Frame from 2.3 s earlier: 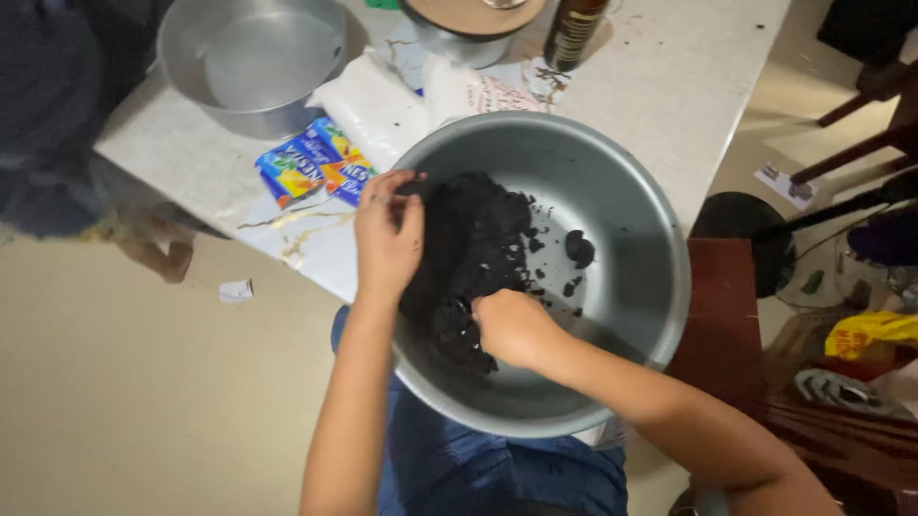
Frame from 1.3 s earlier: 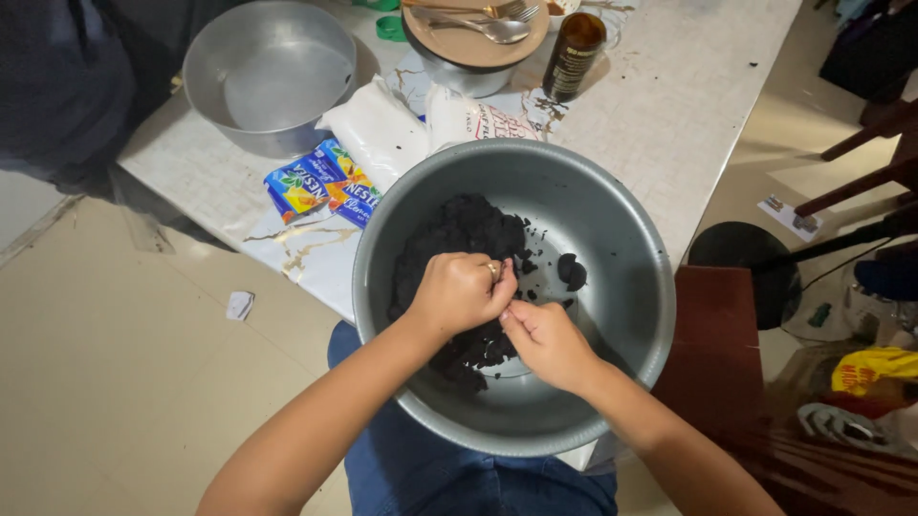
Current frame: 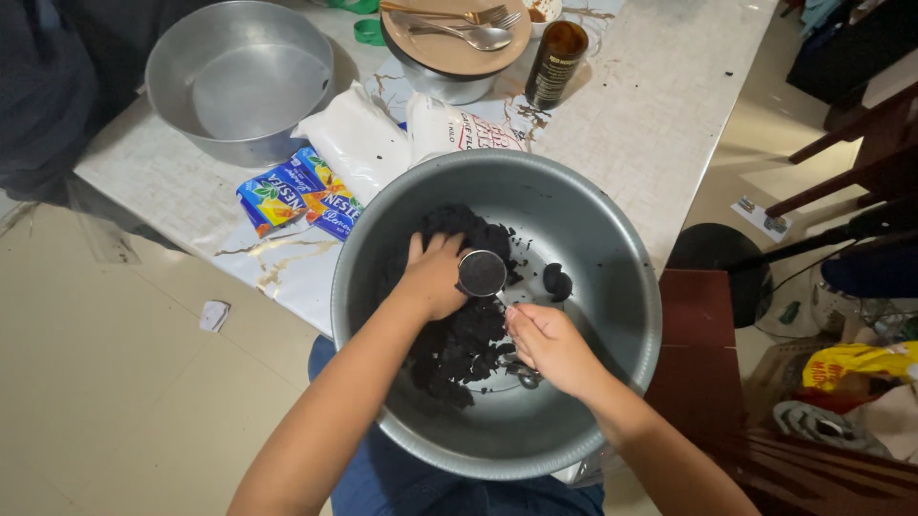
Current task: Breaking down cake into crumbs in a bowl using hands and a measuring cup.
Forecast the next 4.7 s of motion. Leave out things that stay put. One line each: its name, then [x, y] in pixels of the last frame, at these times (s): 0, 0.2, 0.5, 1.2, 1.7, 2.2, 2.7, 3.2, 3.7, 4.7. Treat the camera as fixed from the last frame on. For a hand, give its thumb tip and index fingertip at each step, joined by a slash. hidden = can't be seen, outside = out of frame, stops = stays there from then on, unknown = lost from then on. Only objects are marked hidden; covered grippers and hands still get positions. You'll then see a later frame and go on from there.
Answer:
metal measuring spoon set: [498, 295] [506, 292] [487, 310] [486, 325] [498, 297] [491, 326] [483, 321] [512, 293] [531, 287] [486, 326]
left hand: [467, 276]/[471, 250] [437, 246]/[468, 207] [469, 223]/[484, 264] [495, 252]/[485, 280] [444, 201]/[448, 234] [493, 252]/[504, 248] [472, 226]/[473, 210] [472, 223]/[458, 256] [473, 224]/[462, 256] [500, 247]/[495, 252]
right hand: [512, 313]/[516, 338] [516, 306]/[519, 332] [488, 325]/[504, 345] [486, 340]/[503, 359] [505, 314]/[512, 343] [488, 339]/[501, 358] [488, 343]/[505, 360] [521, 315]/[525, 335] [537, 309]/[535, 330] [489, 346]/[507, 364]

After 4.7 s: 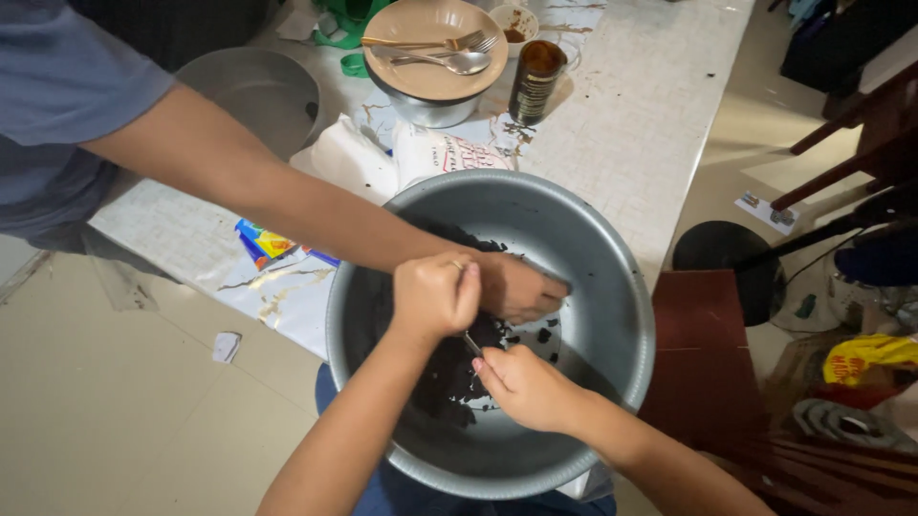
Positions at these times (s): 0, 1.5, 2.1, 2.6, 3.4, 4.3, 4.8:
metal measuring spoon set: [472, 344] [450, 352] [468, 359] [476, 360] [489, 325] [475, 346] [476, 350]
left hand: [475, 266]/[472, 271] [477, 266]/[478, 240] [485, 294]/[482, 296] [503, 296]/[498, 243] [332, 215]/[408, 174] [408, 231]/[399, 202] [462, 249]/[444, 214]
right hand: [475, 364]/[496, 380] [459, 362]/[457, 369] [463, 377]/[481, 392] [473, 384]/[484, 393] [502, 356]/[501, 370] [484, 374]/[491, 389] [480, 375]/[497, 390]

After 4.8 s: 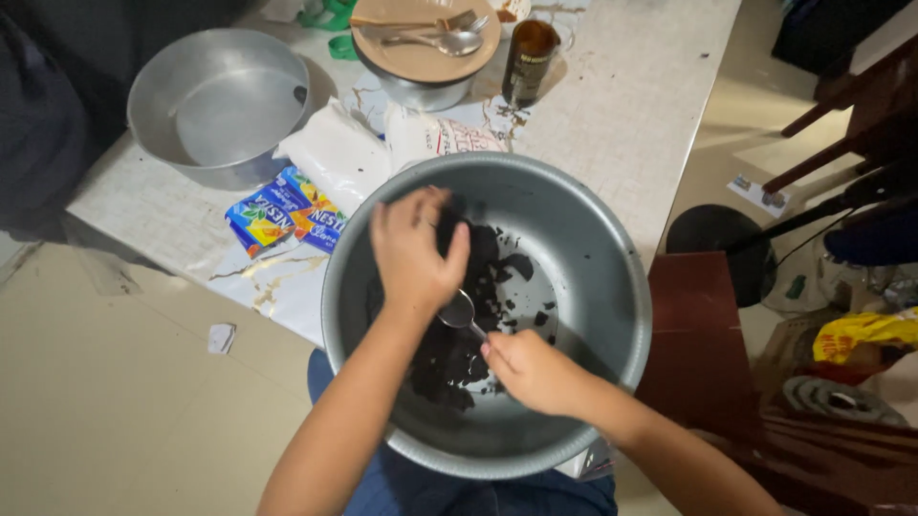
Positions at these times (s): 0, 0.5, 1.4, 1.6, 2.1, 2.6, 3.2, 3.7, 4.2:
metal measuring spoon set: [476, 330] [507, 287] [507, 296] [475, 342] [454, 360] [476, 330] [480, 319] stops
molded dark cake piece: hidden [497, 260] [463, 252] [475, 218] [549, 264] stops
left hand: [462, 228]/[444, 194] [513, 300]/[521, 290] [479, 263]/[468, 252] [476, 229]/[467, 209] [503, 257]/[508, 234] [423, 231]/[406, 201] [476, 275]/[466, 295] [479, 243]/[479, 226] [492, 252]/[495, 249]
right hand: [480, 354]/[497, 368] [519, 310]/[517, 331] [510, 319]/[519, 338] [491, 352]/[488, 368] [467, 380]/[480, 393] [483, 340]/[496, 348] [489, 328]/[504, 342] [481, 338]/[484, 353] [488, 337]/[496, 351]

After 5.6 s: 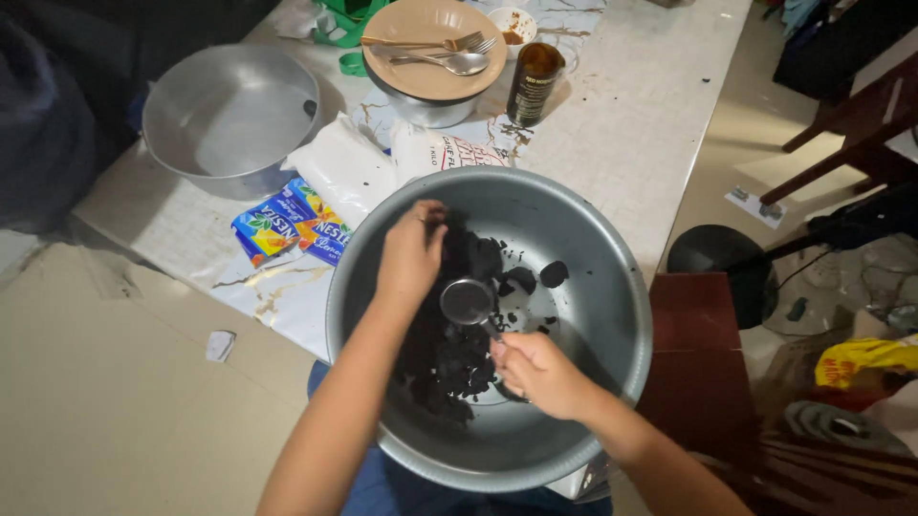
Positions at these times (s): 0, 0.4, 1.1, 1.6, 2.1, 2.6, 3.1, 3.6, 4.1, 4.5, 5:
metal measuring spoon set: [488, 325] [506, 300] [487, 342] [477, 328] [480, 340] [487, 353] [465, 352] [494, 318] [492, 355] [486, 335] [488, 333]
left hand: [440, 212]/[436, 207] [450, 252]/[455, 247] [508, 273]/[500, 215] [430, 227]/[436, 198] [489, 263]/[478, 207] [479, 257]/[481, 226] [424, 211]/[422, 198] [455, 221]/[464, 232] [515, 265]/[517, 237] [503, 257]/[500, 217] [482, 248]/[481, 225]
right hand: [497, 353]/[501, 369] [515, 322]/[521, 340] [487, 343]/[488, 362] [487, 354]/[492, 365] [486, 364]/[493, 380] [483, 353]/[489, 370] [479, 379]/[486, 397] [501, 336]/[505, 352] [492, 356]/[493, 369] [490, 360]/[491, 371] [496, 344]/[494, 358]

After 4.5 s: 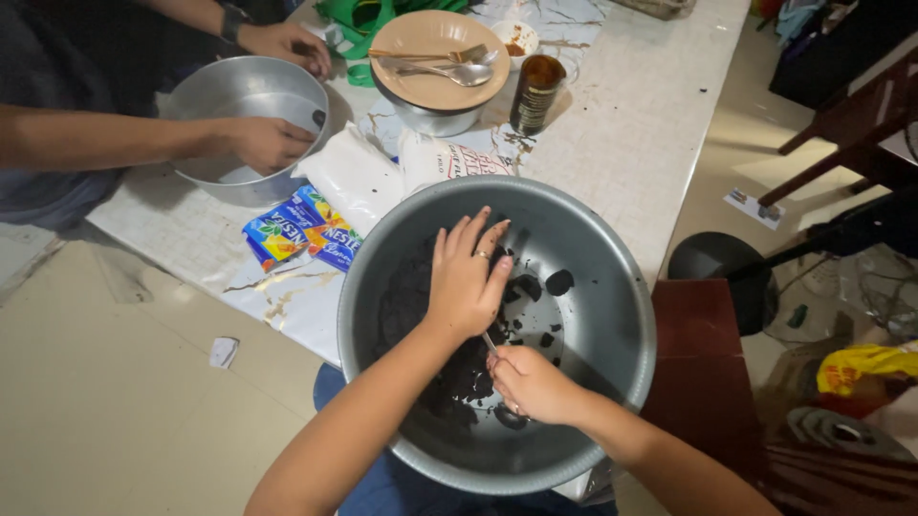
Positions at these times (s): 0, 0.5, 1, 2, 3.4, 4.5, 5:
metal measuring spoon set: [489, 341] [491, 338] [492, 352] [507, 325] [473, 379] [465, 395] [488, 344]
molded dark cake piece: hidden hidden hidden [489, 295] [491, 275] [567, 277] [558, 294]
left hand: [506, 263]/[503, 225] [485, 254]/[485, 232] [500, 273]/[484, 305] [480, 312]/[472, 252] [477, 268]/[472, 258] [545, 277]/[543, 281] [441, 293]/[454, 286]
right hand: [493, 366]/[494, 377] [499, 349]/[497, 364] [496, 376]/[499, 385] [515, 349]/[530, 365] [499, 387]/[497, 400] [485, 417]/[495, 425] [495, 353]/[500, 355]

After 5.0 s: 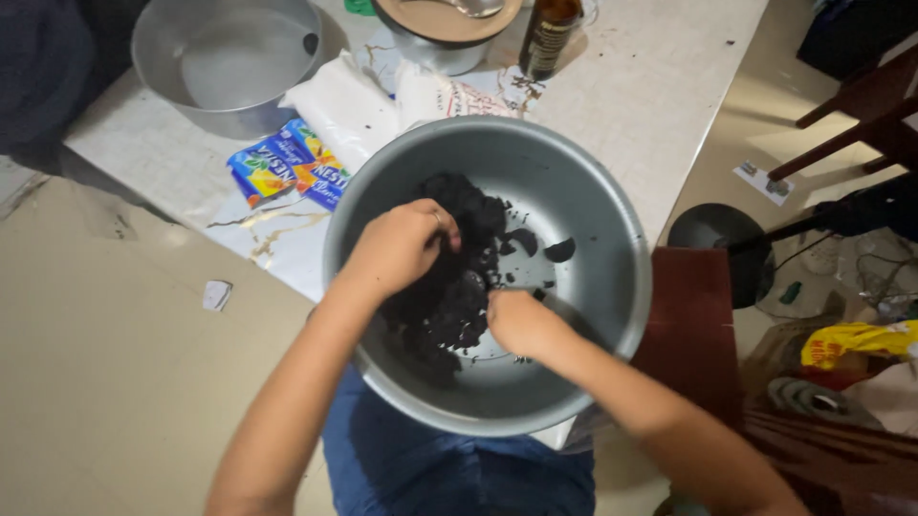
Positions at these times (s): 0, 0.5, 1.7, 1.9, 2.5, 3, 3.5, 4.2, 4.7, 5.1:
metal measuring spoon set: [483, 302] [453, 327] [472, 269] [474, 278] [478, 281] [478, 294] [468, 296] [495, 274] [489, 288] [496, 302]
left hand: [437, 247]/[450, 239] [456, 288]/[454, 270] [374, 174]/[450, 170] [415, 194]/[460, 190] [457, 199]/[468, 218] [492, 238]/[484, 241] [480, 215]/[470, 232] [434, 244]/[454, 218] [504, 217]/[489, 213] [515, 251]/[507, 236]
right hand: [490, 311]/[495, 313] [455, 324]/[460, 338] [484, 277]/[483, 299] [489, 289]/[484, 303] [488, 292]/[493, 311] [482, 302]/[485, 322] [468, 312]/[485, 331] [499, 290]/[502, 311] [490, 299]/[496, 319] [500, 293]/[506, 315]

